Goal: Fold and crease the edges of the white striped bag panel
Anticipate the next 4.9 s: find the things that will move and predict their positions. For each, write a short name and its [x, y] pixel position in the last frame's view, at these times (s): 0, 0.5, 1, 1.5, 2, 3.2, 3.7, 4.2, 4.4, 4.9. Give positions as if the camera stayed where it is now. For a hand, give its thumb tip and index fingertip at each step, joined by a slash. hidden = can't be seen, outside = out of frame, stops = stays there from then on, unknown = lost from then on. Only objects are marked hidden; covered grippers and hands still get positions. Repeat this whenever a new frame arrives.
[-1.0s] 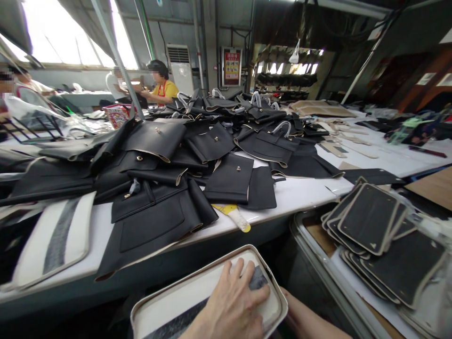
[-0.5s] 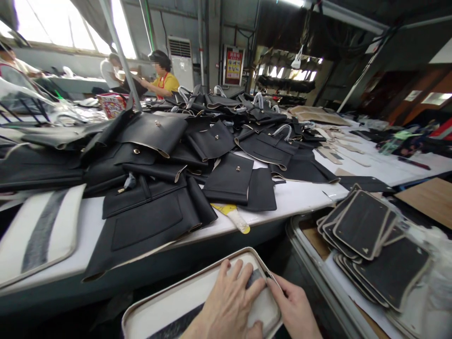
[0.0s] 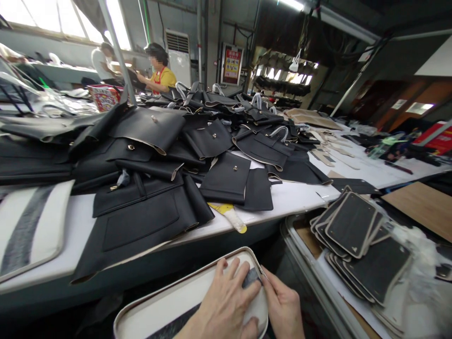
white striped bag panel with black edging: [192, 309] [193, 315] [191, 322] [193, 320] [191, 323] [205, 307] [203, 294] [202, 304] [202, 305] [203, 323]
left hand: [262, 329]/[260, 290] [262, 330]/[259, 294] [263, 328]/[261, 279] [265, 325]/[260, 281] [251, 309]/[251, 287] [228, 291]/[228, 257] [231, 283]/[236, 257] [236, 280]/[235, 260] [236, 278]/[236, 259] [214, 281]/[223, 275]
right hand: [262, 276]/[257, 267] [262, 282]/[257, 270] [268, 294]/[254, 276] [257, 275]/[266, 274] [249, 275]/[259, 271] [244, 246]/[251, 258] unknown

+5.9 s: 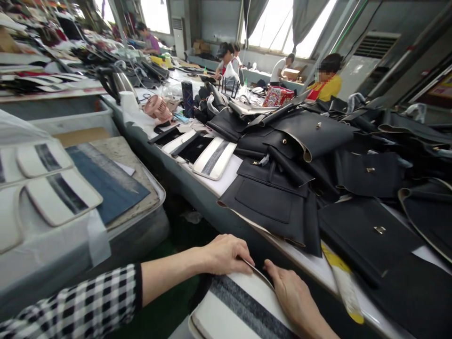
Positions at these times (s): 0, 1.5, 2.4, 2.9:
white striped bag panel with black edging: [244, 309] [230, 302] [275, 334] [273, 331]
right hand: [267, 262]/[261, 276] [235, 256]/[228, 250] [311, 317]/[291, 297] [265, 275]/[253, 263]

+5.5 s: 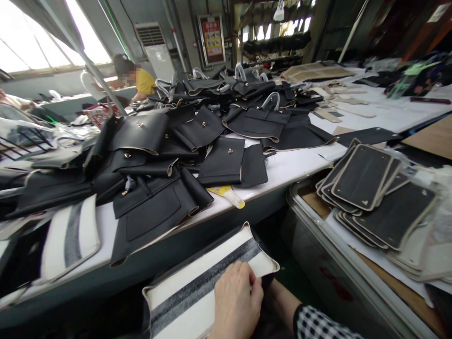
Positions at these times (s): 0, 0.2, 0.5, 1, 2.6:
left hand: [252, 279]/[254, 287] [253, 281]/[253, 286] [252, 279]/[253, 284] [229, 310]/[235, 311] outside

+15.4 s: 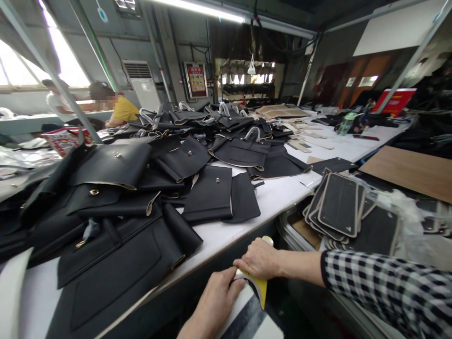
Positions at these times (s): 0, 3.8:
yellow scraper with pale handle: [260, 271] outside
right hand: [236, 263]/[250, 267] outside

